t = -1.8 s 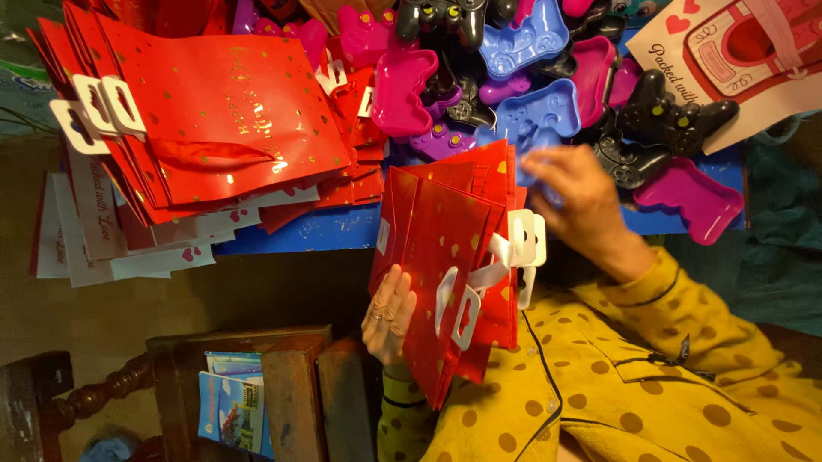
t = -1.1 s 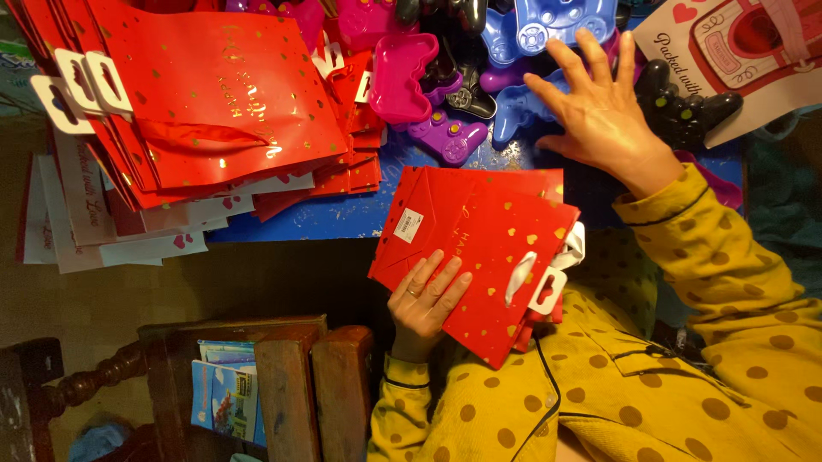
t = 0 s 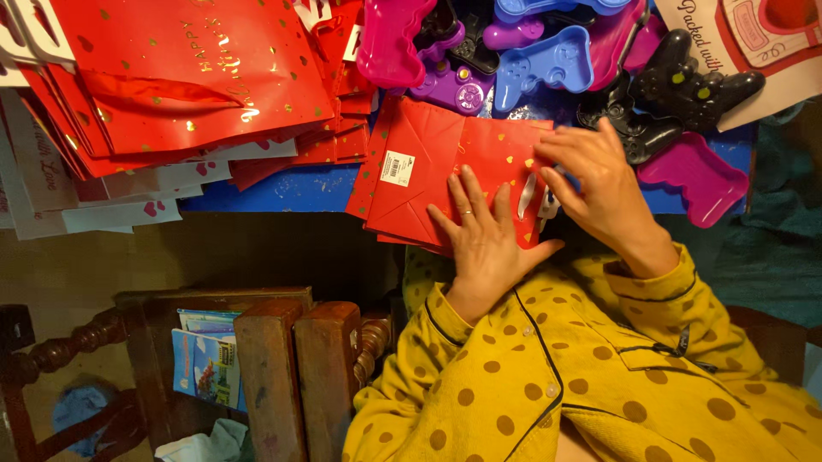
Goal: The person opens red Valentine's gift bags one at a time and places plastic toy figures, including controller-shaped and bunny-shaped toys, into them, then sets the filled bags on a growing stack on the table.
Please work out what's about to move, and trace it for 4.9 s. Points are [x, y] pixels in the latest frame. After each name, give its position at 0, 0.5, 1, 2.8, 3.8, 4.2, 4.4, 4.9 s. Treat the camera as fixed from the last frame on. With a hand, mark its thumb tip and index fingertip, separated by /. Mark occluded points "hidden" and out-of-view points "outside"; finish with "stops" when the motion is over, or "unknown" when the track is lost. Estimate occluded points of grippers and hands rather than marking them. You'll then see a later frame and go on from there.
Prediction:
stack of red gift bags: [450, 177] [399, 133] stops
red Valentine's gift bag: [456, 173] [451, 173] [484, 161] [488, 201] [490, 173] [535, 204] [564, 210] [551, 187]
black toy controller: hidden hidden hidden hidden [508, 241] [506, 199] [498, 191] [481, 172]
left hand: [557, 247]/[495, 180] [505, 251]/[493, 209] [477, 227]/[478, 203] [429, 173]/[422, 157] [419, 184]/[432, 139] [433, 191]/[456, 137] [479, 184]/[500, 132] [456, 176]/[483, 128]
right hand: [541, 174]/[539, 148] [536, 195]/[529, 176] [503, 221]/[495, 210] unknown

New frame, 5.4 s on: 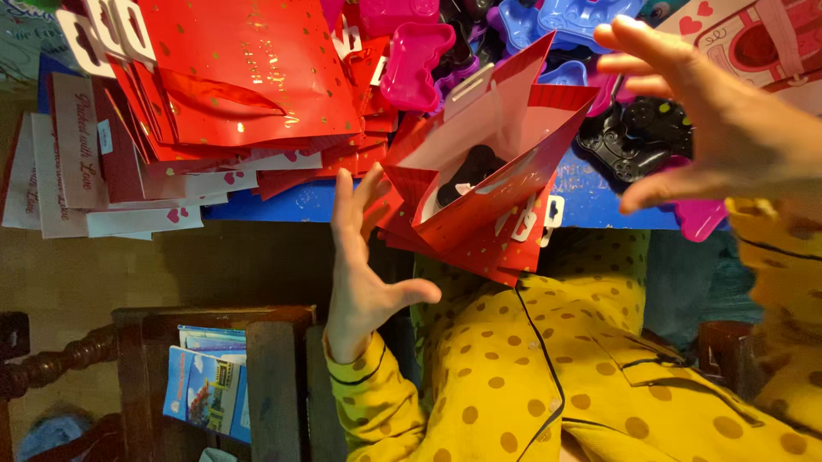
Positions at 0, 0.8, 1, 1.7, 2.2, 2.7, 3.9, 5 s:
red Valentine's gift bag: [482, 167] [484, 177] [492, 187] [476, 191] [108, 322] [78, 101] [71, 111] [71, 111]
red Valentine's gift bag: hidden hidden hidden [447, 164] [447, 164] [447, 164] [455, 191] [491, 187]
left hand: [443, 293]/[344, 173] [444, 228]/[422, 192] [442, 229]/[428, 195] [421, 220]/[415, 206] [98, 403]/[61, 407] [139, 77]/[101, 50] [507, 249]/[492, 200] [503, 260]/[502, 242]
right hand: [616, 207]/[606, 29] [527, 180]/[513, 145] [533, 177]/[519, 152] [518, 166]/[500, 151] [416, 235]/[389, 223] [391, 266]/[368, 261] [539, 204]/[535, 195] [547, 236]/[525, 216]

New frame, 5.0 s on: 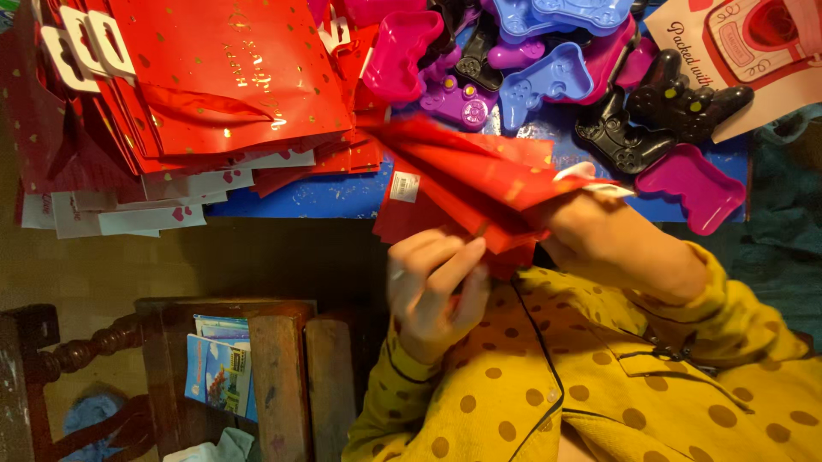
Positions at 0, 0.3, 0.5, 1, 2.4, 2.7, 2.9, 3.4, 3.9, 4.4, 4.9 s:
red Valentine's gift bag: [475, 180] [503, 188] [494, 186] [495, 170] [480, 204] [476, 191] [478, 192] [464, 176] [465, 193] [466, 180] [438, 163]
black toy controller: hidden hidden hidden hidden hidden outside [576, 31] [531, 254] [478, 219] [432, 196] [431, 183]
left hand: [490, 255]/[486, 237] [516, 269]/[496, 217] [474, 248]/[476, 210] [412, 228]/[422, 181] [398, 198]/[409, 199] [398, 210]/[419, 174] [407, 215]/[424, 187] [434, 224]/[419, 184] [410, 244]/[389, 171] [419, 239]/[387, 160] [425, 283]/[333, 184]
right hand: [541, 228]/[518, 207] [510, 258]/[499, 241] [498, 273]/[488, 245] [487, 221]/[484, 201] unknown

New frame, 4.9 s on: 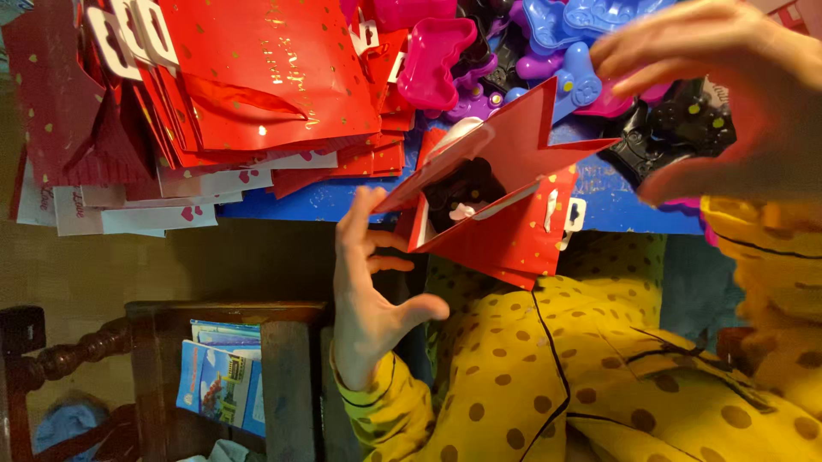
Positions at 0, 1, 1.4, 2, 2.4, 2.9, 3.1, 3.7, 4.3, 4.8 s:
red Valentine's gift bag: [482, 173] [471, 171] [432, 151] [326, 23] [342, 40] stops
red Valentine's gift bag: [514, 237] [514, 237] [514, 237] [514, 237] [514, 237] [514, 237] [483, 204] [539, 203] [531, 206] [514, 249]
left hand: [454, 294]/[362, 190] [440, 223]/[425, 205] [374, 196]/[374, 188] [273, 47]/[229, 25] [329, 82]/[231, 110] [555, 252]/[533, 197] [550, 258]/[522, 195] [507, 236]/[512, 213] [410, 212]/[423, 177] [423, 236]/[444, 199]
right hand: [615, 202]/[590, 63] [530, 165]/[515, 140] [534, 140]/[527, 98] [494, 153]/[480, 126] [462, 168]/[453, 122] [580, 141]/[575, 122] [601, 156]/[593, 144] [508, 237]/[502, 225] [545, 286]/[535, 261] [458, 8]/outside

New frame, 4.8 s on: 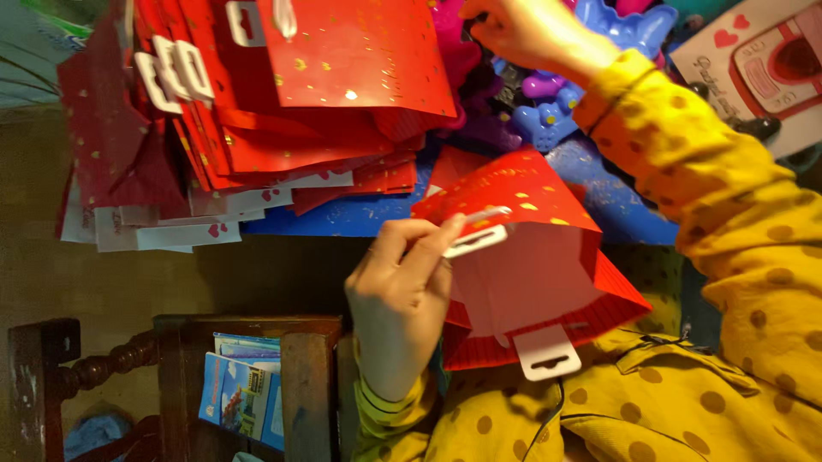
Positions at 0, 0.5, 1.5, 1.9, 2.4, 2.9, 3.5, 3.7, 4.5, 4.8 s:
red Valentine's gift bag: [527, 263] [511, 236] [536, 222] [514, 232] [542, 217] [511, 201] [496, 196] [494, 207] [481, 190] [483, 192]
pink toy controller: [456, 32] [456, 21] [613, 68] [582, 154] [500, 239] [477, 216] hidden hidden hidden hidden
left hand: [437, 251]/[456, 214] [453, 242]/[467, 204] [456, 223]/[453, 218] [470, 221]/[472, 193] [464, 254]/[483, 169] [458, 233]/[456, 168] [484, 292]/[358, 211] [486, 264]/[379, 202] [456, 237]/[444, 220] [460, 230]/[449, 212]
right hand: [468, 30]/[464, 10] [451, 43]/[422, 11] [698, 73]/[596, 73] [635, 212]/[568, 143] [553, 231]/[524, 202] [540, 228]/[485, 189] [555, 204]/[521, 84] [540, 206]/[496, 143] [534, 191]/[520, 173] [528, 190]/[512, 168]

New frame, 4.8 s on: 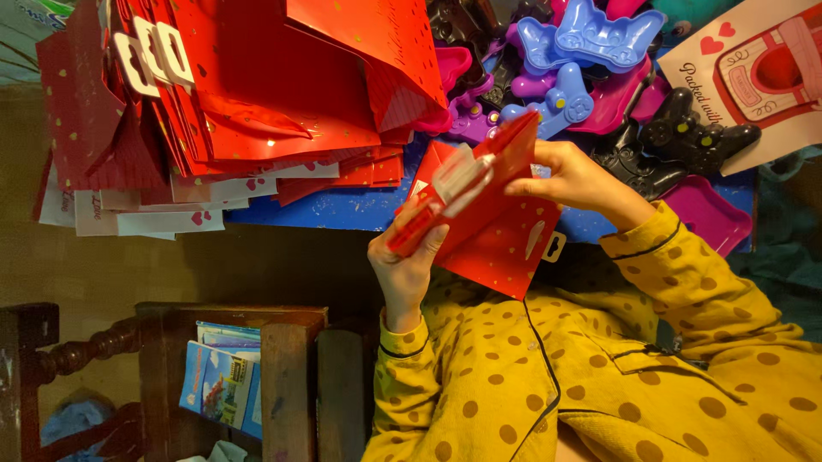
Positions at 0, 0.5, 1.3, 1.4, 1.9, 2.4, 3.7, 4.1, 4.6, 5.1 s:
red Valentine's gift bag: [469, 190] [512, 215] [502, 200] [496, 197] [499, 185] [400, 177] [398, 199] stops
red Valentine's gift bag: [498, 244] [498, 244] [498, 244] [498, 244] [498, 244] [498, 244] [491, 226] [491, 237] [530, 235] [545, 196]
left hand: [445, 228]/[434, 208] [466, 273]/[481, 262] [489, 240]/[463, 228] [492, 231]/[483, 208] [471, 191]/[456, 155] [371, 179]/[347, 151] [479, 209]/[474, 183] [501, 224]/[501, 203] [486, 208]/[486, 187] [513, 213]/[522, 191]
right hand: [514, 190]/[500, 168] [550, 213]/[531, 193] [535, 232]/[553, 180] [515, 231]/[517, 192] [502, 217]/[539, 173] [458, 241]/[457, 192] [507, 236]/[525, 179] [519, 223]/[527, 183] [566, 191]/[562, 183] [611, 178]/[609, 176]

